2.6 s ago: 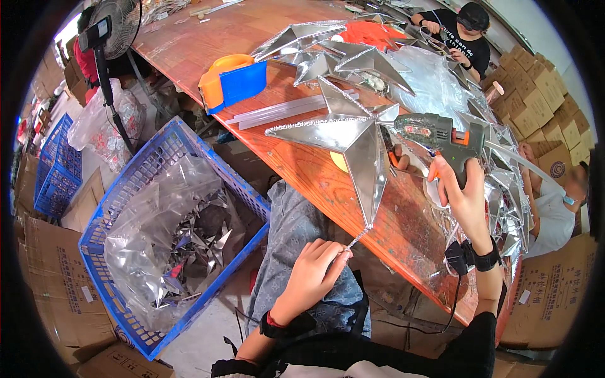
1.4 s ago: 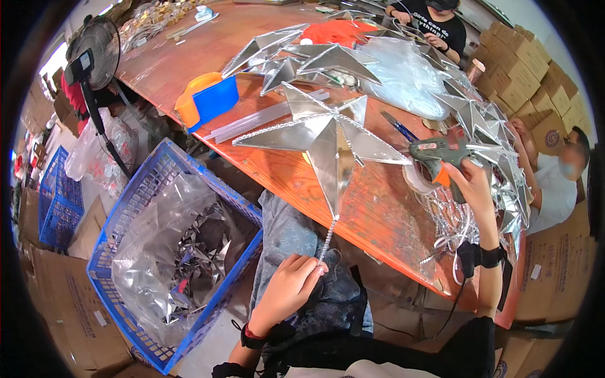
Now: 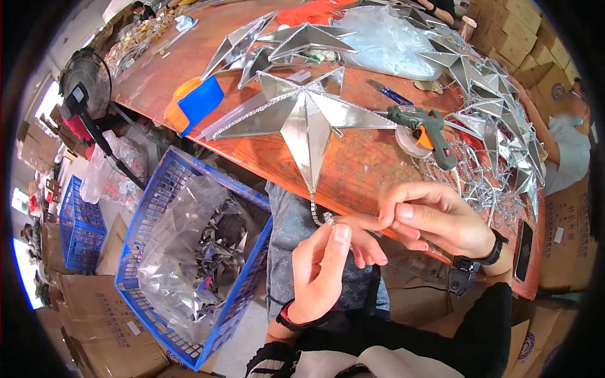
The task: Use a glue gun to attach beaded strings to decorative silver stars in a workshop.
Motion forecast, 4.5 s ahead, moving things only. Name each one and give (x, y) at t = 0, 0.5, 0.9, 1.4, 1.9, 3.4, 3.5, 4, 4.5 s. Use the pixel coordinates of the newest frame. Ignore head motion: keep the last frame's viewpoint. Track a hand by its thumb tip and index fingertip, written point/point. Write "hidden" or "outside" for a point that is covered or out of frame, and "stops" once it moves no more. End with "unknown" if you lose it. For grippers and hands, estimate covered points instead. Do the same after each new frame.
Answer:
silver beaded string: (324, 218) (329, 216) (327, 218) (337, 212) (349, 215) (340, 128) (330, 127) (320, 137) (323, 142)
left hand: (335, 227)/(375, 223) (327, 223)/(376, 222) (313, 218)/(363, 214) (332, 212)/(376, 210) (347, 216)/(386, 219) (298, 234)/(299, 223) (277, 200)/(274, 188) (287, 138)/(303, 113) unknown
right hand: (401, 210)/(372, 221) (402, 214)/(374, 214) (400, 206)/(368, 211) (377, 238)/(360, 226) (377, 245)/(367, 234) (358, 62)/(353, 51) (333, 66)/(328, 62) (314, 89)/(312, 85) (314, 92)/(310, 84)

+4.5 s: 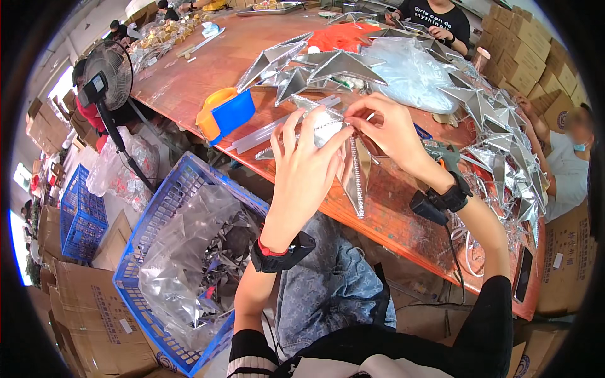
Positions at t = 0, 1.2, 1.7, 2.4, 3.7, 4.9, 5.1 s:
silver star: (345, 132) (343, 130) (343, 128) (344, 135) (314, 27) (319, 43) (319, 43)
right hand: (352, 120)/(350, 112) (363, 124)/(358, 117) (365, 119)/(361, 111) (466, 175)/(464, 187) (450, 225)/(457, 213) (466, 189)/(469, 180) (525, 131)/(525, 128)

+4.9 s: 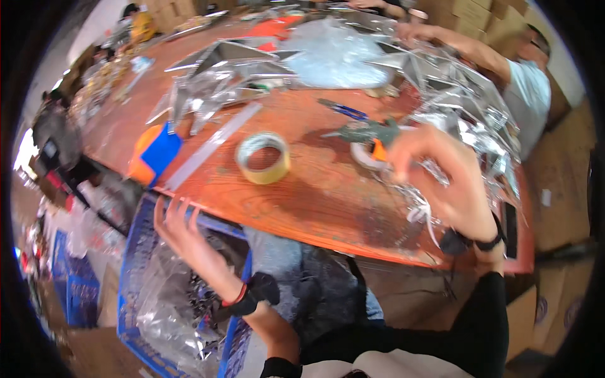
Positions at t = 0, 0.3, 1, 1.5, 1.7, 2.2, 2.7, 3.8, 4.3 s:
green hot glue gun: (374, 133) (374, 133) (374, 133) (374, 133) (374, 133) (374, 133) (374, 133) (392, 124) (386, 121)
silver star: hidden hidden (475, 72) (491, 1) outside (255, 143) (256, 143) (265, 145) (265, 145)
silver beaded string: hidden hidden hidden hidden hidden hidden (239, 254) (289, 257) (289, 257)
left hand: (177, 211)/(162, 201) (167, 225)/(165, 211) (167, 230)/(167, 219) (174, 229)/(173, 217) (173, 229)/(173, 216) (220, 218)/(238, 210) (242, 208)/(246, 184) (147, 193)/(146, 182) (238, 254)/(238, 234)
right hand: (403, 173)/(403, 164) (475, 81)/(475, 78) (497, 89)/(510, 81) (512, 58)/(507, 37) (474, 89)/(452, 49) (318, 162)/(313, 191) (334, 159)/(330, 138) (409, 149)/(411, 131) (395, 156)/(388, 141)

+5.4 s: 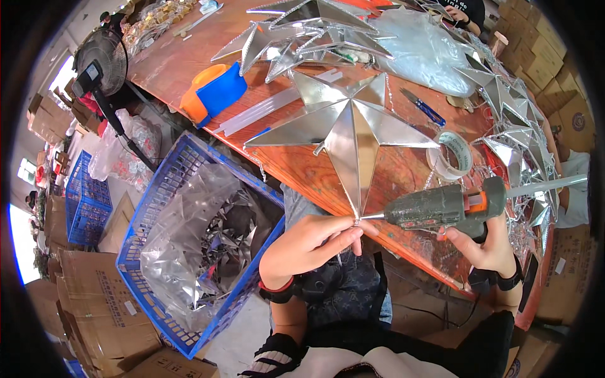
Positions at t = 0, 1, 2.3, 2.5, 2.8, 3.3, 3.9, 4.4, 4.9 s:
green hot glue gun: (444, 208) (443, 148) (430, 97) (434, 100) (473, 119) (456, 144) (462, 148) stops
silver beaded string: (357, 223) (356, 223) (338, 237) (338, 237) (338, 237) (353, 228) (360, 245) (359, 236) (366, 262)
left hand: (357, 235)/(370, 229) (356, 235)/(367, 232) (172, 225)/(173, 220) (157, 239)/(162, 237) (190, 218)/(203, 225) (354, 236)/(361, 231) (357, 253)/(356, 248) (357, 248)/(361, 259) (383, 271)/(386, 250)
right hand: (453, 232)/(455, 203) (447, 178)/(448, 179) (432, 122)/(436, 124) (438, 125)/(439, 120) (482, 141)/(484, 141) (476, 159)/(481, 166) (428, 255)/(406, 253) (431, 238)/(421, 233) (426, 253)/(418, 255)

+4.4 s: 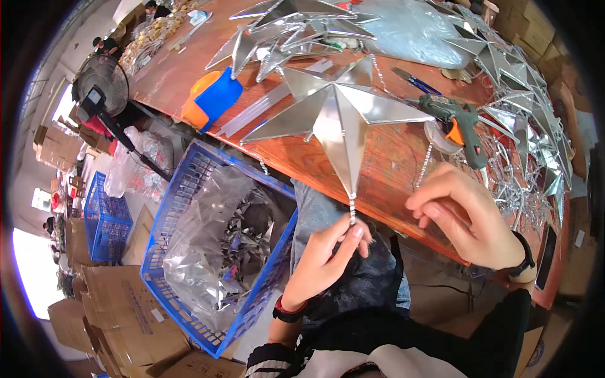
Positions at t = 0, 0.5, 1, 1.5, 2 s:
silver beaded string: (353, 215) (351, 238) (349, 239) (352, 235) (355, 233)
left hand: (359, 229)/(365, 240) (384, 250)/(384, 228) (388, 237)/(384, 221) (388, 232)/(382, 217) (389, 235)/(385, 226)
right hand: (427, 211)/(414, 206) (419, 226)/(412, 229) (400, 229)/(400, 233) (395, 222)/(403, 217) (396, 224)/(405, 216)

